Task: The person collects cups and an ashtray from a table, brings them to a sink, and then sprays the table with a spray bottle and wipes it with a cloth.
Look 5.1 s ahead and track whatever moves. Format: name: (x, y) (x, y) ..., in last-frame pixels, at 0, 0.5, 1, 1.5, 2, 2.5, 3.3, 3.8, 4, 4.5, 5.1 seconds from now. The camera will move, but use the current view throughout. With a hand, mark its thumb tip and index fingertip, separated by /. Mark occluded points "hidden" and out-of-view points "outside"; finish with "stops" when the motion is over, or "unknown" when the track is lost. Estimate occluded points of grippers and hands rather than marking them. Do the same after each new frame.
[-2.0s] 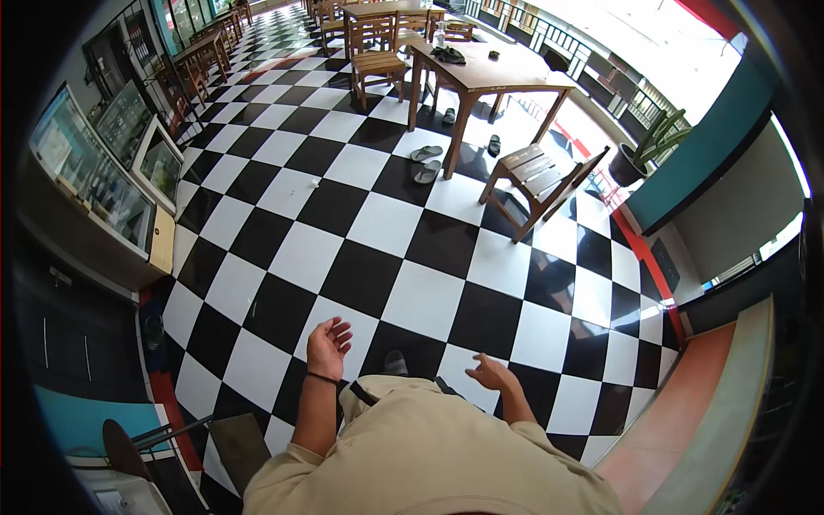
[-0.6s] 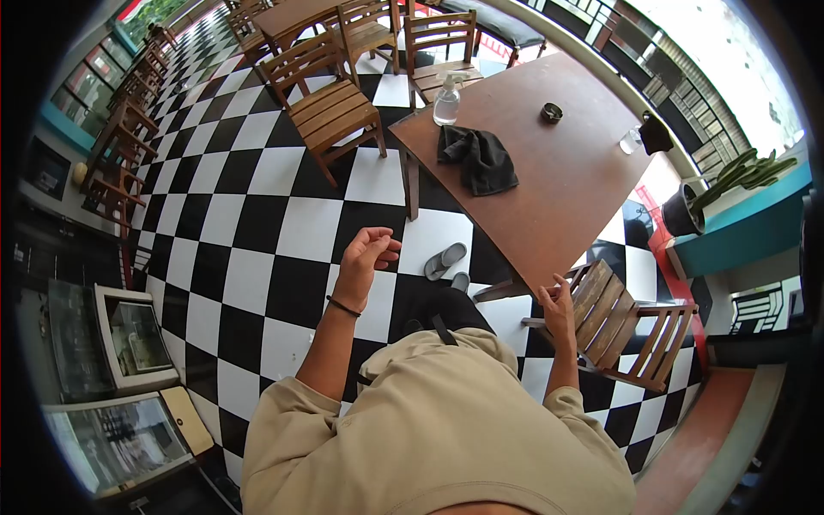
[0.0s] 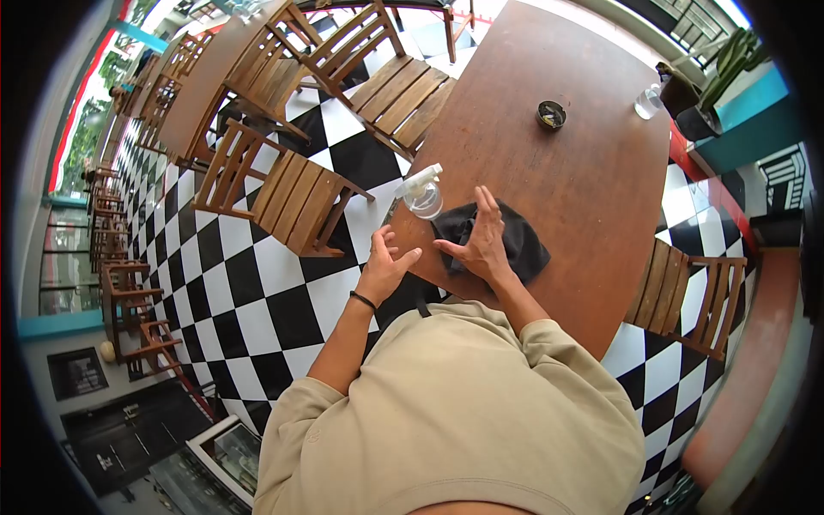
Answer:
clear spray bottle with white trigger: (421, 194) (426, 199) (431, 209) (430, 207) hidden hidden hidden hidden hidden hidden hidden
clear bottle draped with a brown cloth: (662, 94) (662, 94) (662, 94) (662, 94) (661, 94) (612, 8) outside outside outside outside outside
clear spray bottle with white trigger: hidden hidden hidden hidden (250, 7) (250, 7) (250, 7) (250, 7) (250, 7) (244, 3) outside
left hand: (419, 257)/(388, 230) (407, 219)/(415, 175) (358, 158)/(364, 133) (382, 110)/(392, 100) (280, 132)/(275, 138) (292, 110)/(286, 114) (226, 52)/(223, 51) (233, 19)/(222, 22) (239, 0)/(226, 0) outside outside
right hand: (437, 245)/(480, 191) (406, 189)/(443, 164) (412, 219)/(458, 203) (604, 49)/(659, 64) (669, 80)/(697, 94) (615, 12)/(625, 3) outside outside outside outside outside

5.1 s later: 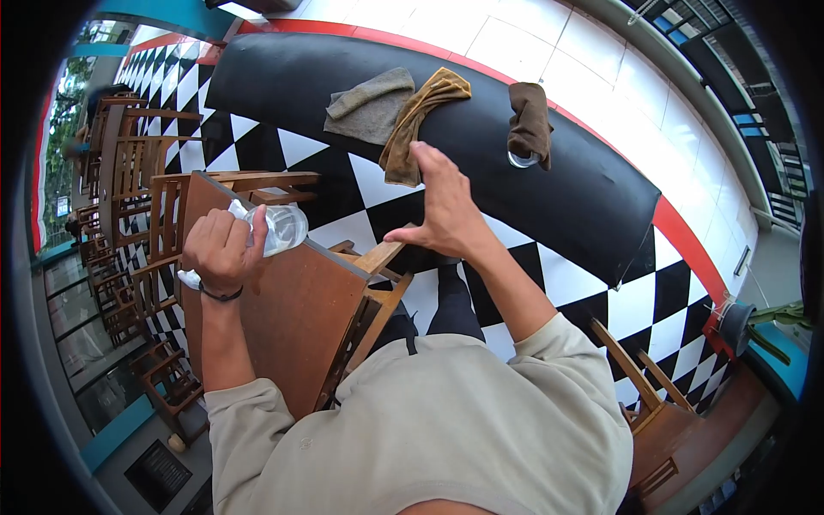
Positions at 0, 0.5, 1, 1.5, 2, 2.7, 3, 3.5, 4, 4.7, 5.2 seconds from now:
clear spray bottle with white trigger: (270, 229) (453, 121) (473, 121) (473, 121) (473, 121) (473, 121) (473, 121) (473, 121) (473, 121) (473, 121) hidden
clear spray bottle with white trigger: (196, 277) (196, 277) (217, 266) (213, 280) (207, 296) (400, 94) (406, 62) (414, 64) (415, 69) (415, 69) hidden
small folded white cloth: (238, 210) (238, 210) (238, 210) (232, 219) (377, 159) (436, 124) (436, 124) (436, 124) (436, 124) (436, 124) hidden
left hand: (261, 208)/(242, 236) (366, 229)/(328, 192) (223, 259)/(212, 277) (211, 275)/(209, 272) (226, 290)/(221, 286) (414, 102)/(411, 97) (418, 64)/(414, 58) (419, 70)/(413, 55) (398, 93)/(392, 95) (300, 382)/(323, 376) (412, 513)/outside
right hand: (397, 233)/(422, 145) (435, 140)/(467, 121) (450, 140)/(489, 140) (230, 239)/(230, 214) (352, 179)/(374, 156) (503, 250)/(525, 251) (505, 270)/(519, 275) (484, 229)/(497, 234) (494, 242)/(505, 246) (424, 243)/(435, 229) (409, 430)/(402, 417)

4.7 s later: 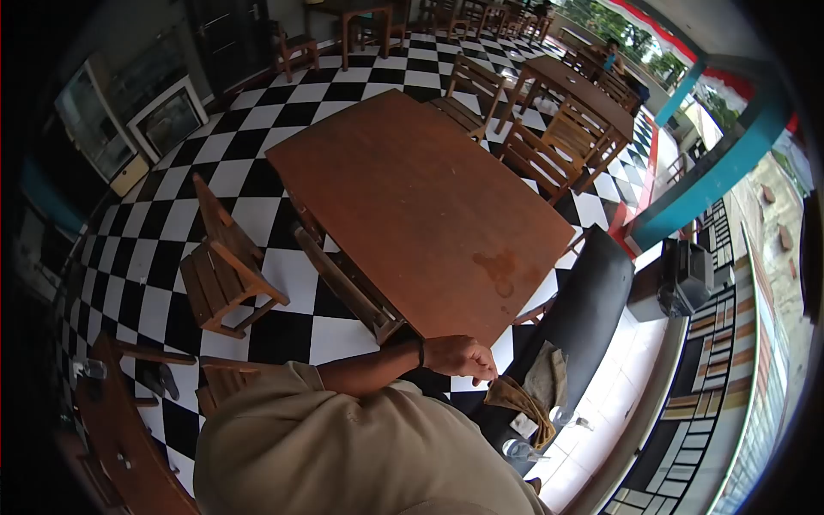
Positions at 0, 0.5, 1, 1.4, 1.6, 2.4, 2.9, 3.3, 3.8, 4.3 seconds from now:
clear spray bottle with white trigger: (90, 370) (90, 370) (90, 370) (90, 370) (90, 370) (90, 370) (85, 369) (68, 334) (62, 326) (75, 299)
black cloth: hidden (93, 390) (93, 390) (93, 390) (93, 390) (93, 390) (89, 382) (94, 363) (93, 312) (98, 287)
left hand: (489, 376)/(473, 383) (201, 333)/(190, 315) (183, 371)/(177, 375) (158, 336)/(159, 347) (167, 356)/(173, 367) (91, 396)/(92, 405) (91, 392)/(94, 401) (89, 368)/(100, 364) (88, 322)/(98, 315) (93, 285)/(102, 288)
right hand: (471, 421)/(474, 426) (316, 370)/(322, 359) (215, 297)/(215, 288) (171, 232)/(173, 231) (162, 221)/(166, 219) (82, 350)/(73, 353) (79, 368)/(75, 378) (59, 342)/(62, 346) (52, 334)/(55, 335) (68, 307)/(71, 308)

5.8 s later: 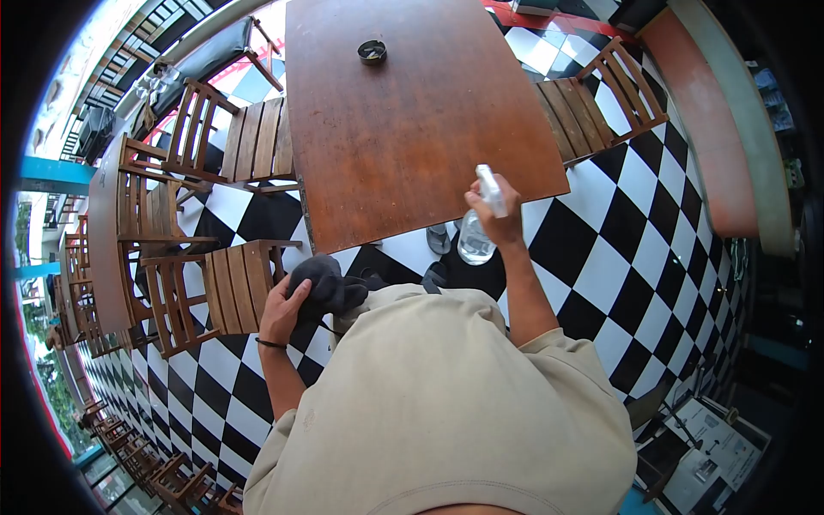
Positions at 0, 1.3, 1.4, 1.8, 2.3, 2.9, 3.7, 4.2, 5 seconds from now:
clear spray bottle with white trigger: (480, 224) (341, 193) (341, 193) (341, 193) (341, 192) (345, 182) (255, 224) (244, 282) (244, 306)
black cloth: (327, 286) (481, 128) (490, 142) (490, 147) (504, 124) (521, 146) (452, 148) (312, 176) (307, 213)
left hand: (308, 280)/(313, 274) (459, 128)/(435, 95) (457, 147)/(429, 129) (384, 229)/(354, 242) (361, 207)/(327, 202) (364, 181)/(348, 173) (264, 226)/(261, 218) (253, 279)/(249, 271) (248, 299)/(244, 292)
right hand: (472, 194)/(477, 190) (502, 142)/(505, 135) (510, 171)/(532, 155) (466, 173)/(476, 141) (471, 117)/(498, 98) (522, 148)/(537, 134) (460, 165)/(465, 142) (304, 201)/(297, 179) (311, 235)/(303, 210)

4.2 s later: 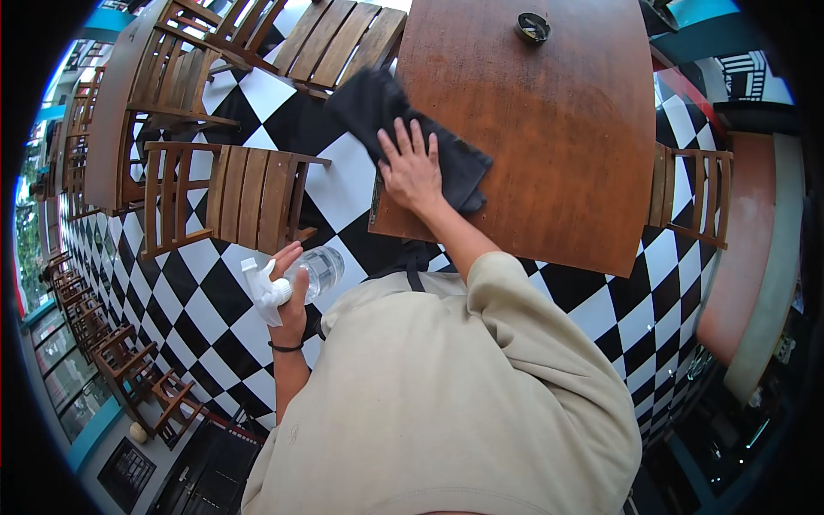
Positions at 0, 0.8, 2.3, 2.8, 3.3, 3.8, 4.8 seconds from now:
clear spray bottle with white trigger: (299, 278) (284, 289) (460, 239) (471, 239) (457, 239) (346, 187) (277, 124)
black cloth: (412, 142) (391, 182) (601, 226) (613, 136) (480, 174) (545, 111) (428, 149)
left hand: (307, 268)/(301, 250) (286, 276)/(280, 260) (475, 222)/(461, 205) (489, 230)/(474, 216) (484, 230)/(472, 220) (368, 189)/(366, 178) (289, 114)/(291, 107)
right hand: (388, 164)/(389, 134) (380, 209)/(383, 176) (606, 246)/(632, 237) (623, 145)/(639, 126) (500, 177)/(498, 144) (556, 120)/(569, 100) (412, 142)/(461, 143)

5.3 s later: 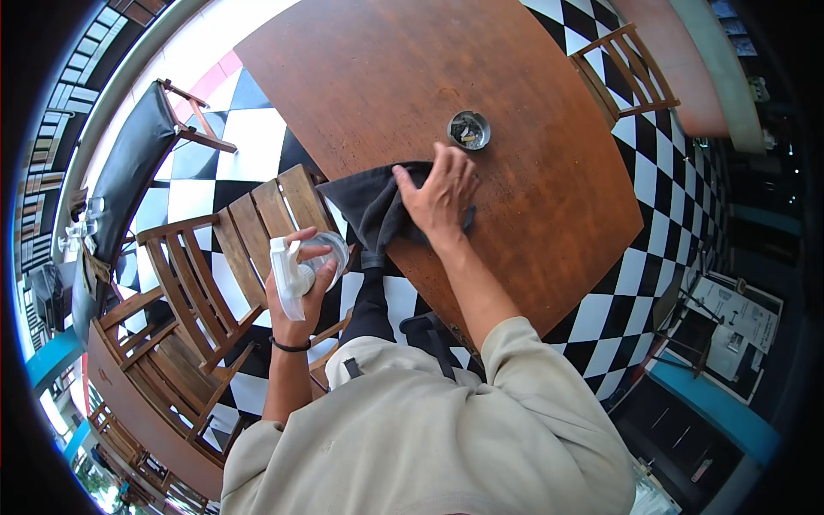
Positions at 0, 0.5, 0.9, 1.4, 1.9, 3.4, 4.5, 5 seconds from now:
clear spray bottle with white trigger: (309, 263) (400, 240) (481, 272) (457, 261) hidden hidden hidden hidden
round glass ashtray: (469, 130) (482, 142) (579, 336) (585, 419) (639, 380) (723, 303) (751, 259) (756, 263)
left hand: (337, 265)/(327, 254) (435, 245)/(429, 231) (515, 288)/(509, 273) (438, 313)/(406, 287) (564, 327)/(557, 320) (741, 253)/(739, 252) (749, 215)/(747, 215) (740, 209)/(739, 210)
right hand: (403, 173)/(448, 145) (462, 155)/(506, 141) (561, 338)/(593, 335) (575, 416)/(589, 422) (632, 378)/(641, 384) (721, 300)/(723, 307) (749, 256)/(751, 262) (755, 260)/(755, 266)

